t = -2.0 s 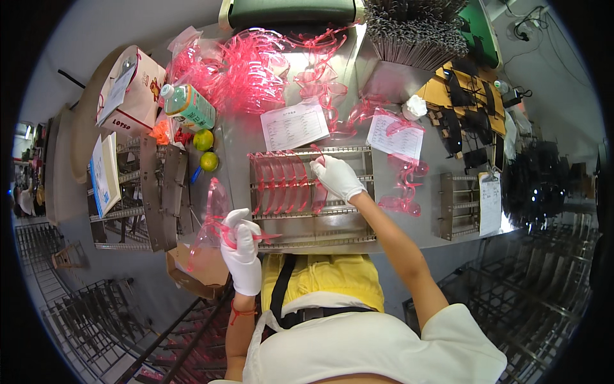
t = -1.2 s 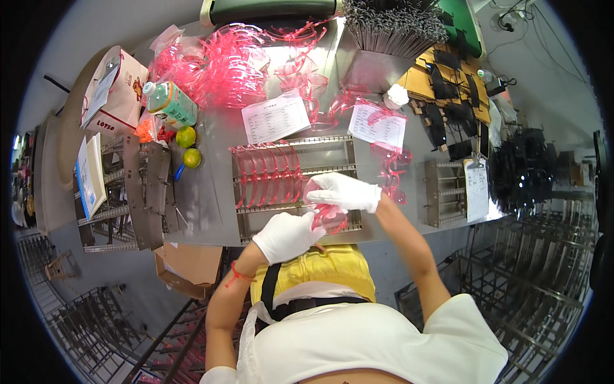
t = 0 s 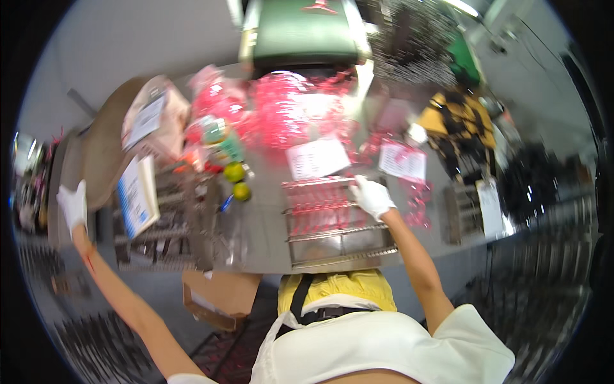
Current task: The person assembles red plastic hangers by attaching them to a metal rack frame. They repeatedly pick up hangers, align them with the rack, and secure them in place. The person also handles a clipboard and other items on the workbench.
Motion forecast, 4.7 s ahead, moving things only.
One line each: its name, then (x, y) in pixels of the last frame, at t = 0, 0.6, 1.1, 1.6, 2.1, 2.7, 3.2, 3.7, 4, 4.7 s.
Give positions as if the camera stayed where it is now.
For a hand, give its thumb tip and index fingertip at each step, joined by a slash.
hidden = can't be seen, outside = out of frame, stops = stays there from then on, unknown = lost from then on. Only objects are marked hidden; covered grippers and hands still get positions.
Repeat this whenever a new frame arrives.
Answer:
black four-lens molding: (462, 154) (462, 154) (462, 154) (462, 154) (466, 172) (466, 165) (463, 142) (483, 146) (545, 162) (543, 188)
black four-lens molding: (460, 120) (460, 120) (460, 120) (460, 120) (479, 123) (460, 91) (469, 80) (497, 142) (544, 157) (544, 183)
left hand: (68, 176)/(56, 172) (240, 205)/(236, 178) (355, 216)/(354, 188) (468, 184)/(473, 171) (456, 169)/(454, 169) (458, 171)/(458, 170) (458, 144)/(459, 145) (470, 139)/(470, 133) (471, 131)/(470, 127) (463, 164)/(464, 161)
right hand: (352, 187)/(357, 183) (354, 192)/(357, 188) (358, 187)/(361, 186) (485, 160)/(480, 142) (493, 155)/(489, 144) (472, 120)/(471, 108) (492, 112)/(488, 93) (512, 185)/(513, 171) (548, 196)/(547, 185) (549, 217)/(549, 198)

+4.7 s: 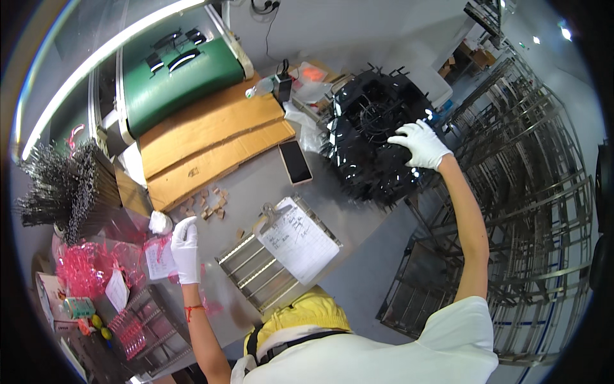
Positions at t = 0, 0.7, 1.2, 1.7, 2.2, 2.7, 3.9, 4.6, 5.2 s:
black four-lens molding: (378, 130) (366, 125) (366, 125) (366, 125) (366, 125) (366, 125) hidden hidden hidden
black four-lens molding: (378, 120) (364, 120) (364, 120) (364, 120) (364, 120) (364, 120) hidden hidden hidden
clipboard with paper: (296, 240) (296, 240) (293, 244) (274, 239) (276, 249) (283, 249) stops
left hand: (192, 228)/(194, 221) (210, 289)/(206, 268) (248, 279)/(244, 270) (253, 256)/(240, 246) (293, 268)/(304, 255) outside/(200, 383) (113, 367)/(107, 357) unknown
right hand: (411, 163)/(393, 140) (314, 185)/(302, 163) (273, 208)/(267, 199) (249, 200)/(250, 205) (249, 210)/(250, 213) (264, 199)/(257, 184) (78, 165)/(77, 154) (56, 321)/(52, 315) unknown

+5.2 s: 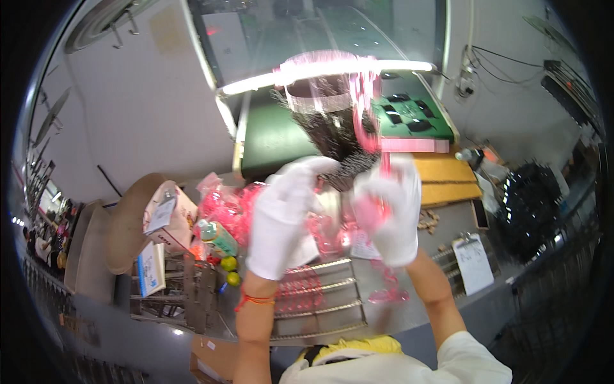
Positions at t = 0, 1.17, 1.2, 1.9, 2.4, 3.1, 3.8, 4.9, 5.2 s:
pink eyeglass frame: (374, 206) (385, 243) (386, 241) (327, 242) (333, 284) (319, 279) (319, 279) hidden hidden
pink eyeglass frame: (321, 82) (287, 324) (208, 321) (246, 262) (259, 307) (313, 286) (322, 276) (331, 277) hidden
pink plastic sprue: (367, 125) (322, 264) (295, 271) (285, 247) (279, 325) (319, 296) (254, 303) hidden hidden
pink eyeglass frame: (389, 263) (389, 263) (389, 263) (389, 263) (389, 263) (389, 263) (389, 263) (395, 247) (367, 183)
pink eyeglass frame: (388, 296) (388, 296) (388, 296) (388, 296) (388, 296) (388, 296) (388, 296) (382, 291) (319, 262)
pink plastic sprue: (389, 278) (389, 278) (389, 278) (389, 278) (389, 278) (389, 278) (389, 278) (395, 266) (369, 226)
left hand: (307, 177)/(329, 176) (281, 286)/(299, 278) (261, 286)/(279, 276) (274, 253)/(275, 239) (269, 320)/(281, 321) (313, 301)/(308, 297) (260, 303)/(258, 293) (336, 286)/(339, 277) (317, 270)/(330, 258)
right hand: (343, 200)/(359, 193) (363, 260)/(367, 261) (363, 258)/(361, 262) (322, 258)/(320, 243) (330, 275)/(327, 285) (331, 260)/(335, 283) (331, 275)/(336, 271) (399, 270)/(396, 269) (366, 247)/(366, 231)

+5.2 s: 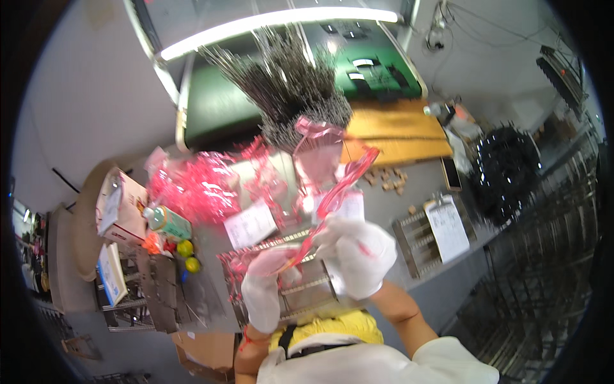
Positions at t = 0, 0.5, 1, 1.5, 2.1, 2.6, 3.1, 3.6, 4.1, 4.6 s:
pink eyeglass frame: (321, 154) (288, 153) (404, 146) (354, 174) (377, 182) (268, 176) (301, 294) (312, 258) (305, 257) (305, 257)
pink eyeglass frame: (269, 261) (180, 318) (180, 315) (242, 147) (167, 240) (118, 309) (223, 296) (219, 298) (322, 281) (314, 252)
pink plastic sprue: (328, 209) (249, 263) (301, 256) (293, 202) (282, 245) (211, 253) (267, 280) (243, 298) (344, 297) (266, 309)
left hand: (267, 272)/(284, 248) (212, 309)/(216, 291) (239, 275)/(225, 270) (250, 235)/(238, 208) (198, 267)/(193, 247) (191, 272)/(174, 247) (272, 273)/(275, 271) (245, 289)/(260, 286) (331, 304)/(325, 299) (268, 297)/(279, 288)
right hand: (325, 239)/(324, 219) (261, 287)/(256, 270) (335, 286)/(326, 221) (286, 267)/(284, 246) (275, 287)/(284, 283) (238, 307)/(220, 299) (295, 283)/(285, 272) (306, 245)/(312, 250) (315, 276)/(322, 283) (310, 241)/(315, 238)

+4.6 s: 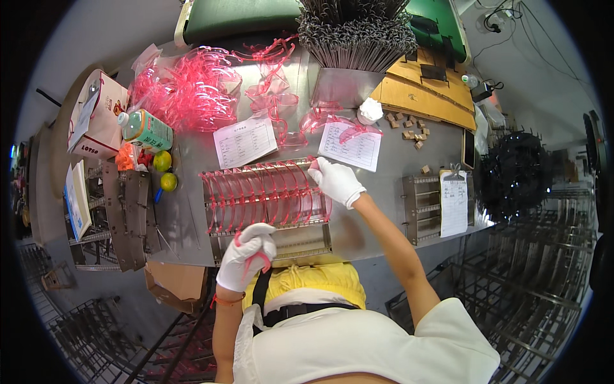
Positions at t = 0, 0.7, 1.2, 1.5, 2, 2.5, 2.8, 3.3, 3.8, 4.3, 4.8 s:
pink plastic sprue: (254, 257) (255, 234) (228, 242) (233, 243) (226, 240) (218, 241) (218, 239) (226, 237) (218, 241) (161, 305) (129, 354)
pink eyeglass frame: (354, 132) (354, 132) (356, 129) (336, 188) (331, 189) (322, 189) (323, 188) (322, 193) (326, 188) stops
pink eyeglass frame: (317, 118) (317, 118) (317, 118) (317, 118) (317, 118) (317, 118) (317, 118) (317, 118) (321, 114) (248, 260) (228, 262)
left hand: (258, 240)/(272, 230) (258, 224)/(263, 204) (222, 235)/(230, 224) (221, 234)/(239, 228) (214, 232)/(231, 225) (205, 227)/(224, 225) (208, 224)/(225, 218) (232, 239)/(233, 228) (223, 247)/(221, 252) (152, 291)/(156, 289) (120, 355)/(113, 349)
right hand: (312, 173)/(318, 170) (298, 172)/(305, 171) (374, 141)/(377, 144) (338, 191)/(341, 197) (336, 188)/(343, 192) (325, 191)/(329, 193) (327, 187)/(331, 190) (322, 193)/(334, 204) (340, 124)/(335, 121) (240, 248)/(242, 247) (231, 246)/(234, 239)

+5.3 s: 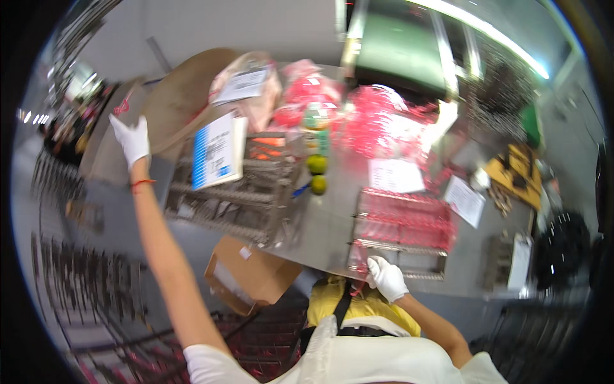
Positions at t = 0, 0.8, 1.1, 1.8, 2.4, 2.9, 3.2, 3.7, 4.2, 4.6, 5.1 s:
pink eyeglass frame with sprue: hidden (422, 109) (426, 92) (578, 183) hidden hidden hidden hidden (424, 243) (315, 266) (390, 294)
pink eyeglass frame: hidden hidden hidden (552, 190) (536, 172) (587, 114) (585, 114) (542, 12) (441, 227) (374, 276) (378, 260)
left hand: (140, 114)/(115, 114) (348, 252)/(348, 240) (348, 255)/(349, 245) (499, 185)/(492, 158) (501, 216)/(466, 172) (470, 215)/(471, 208) (483, 173)/(470, 149) unknown
right hand: (370, 262)/(371, 261) (420, 114)/(420, 114) (424, 93)/(424, 96) (527, 202)/(517, 186) (531, 236)/(520, 218) unknown

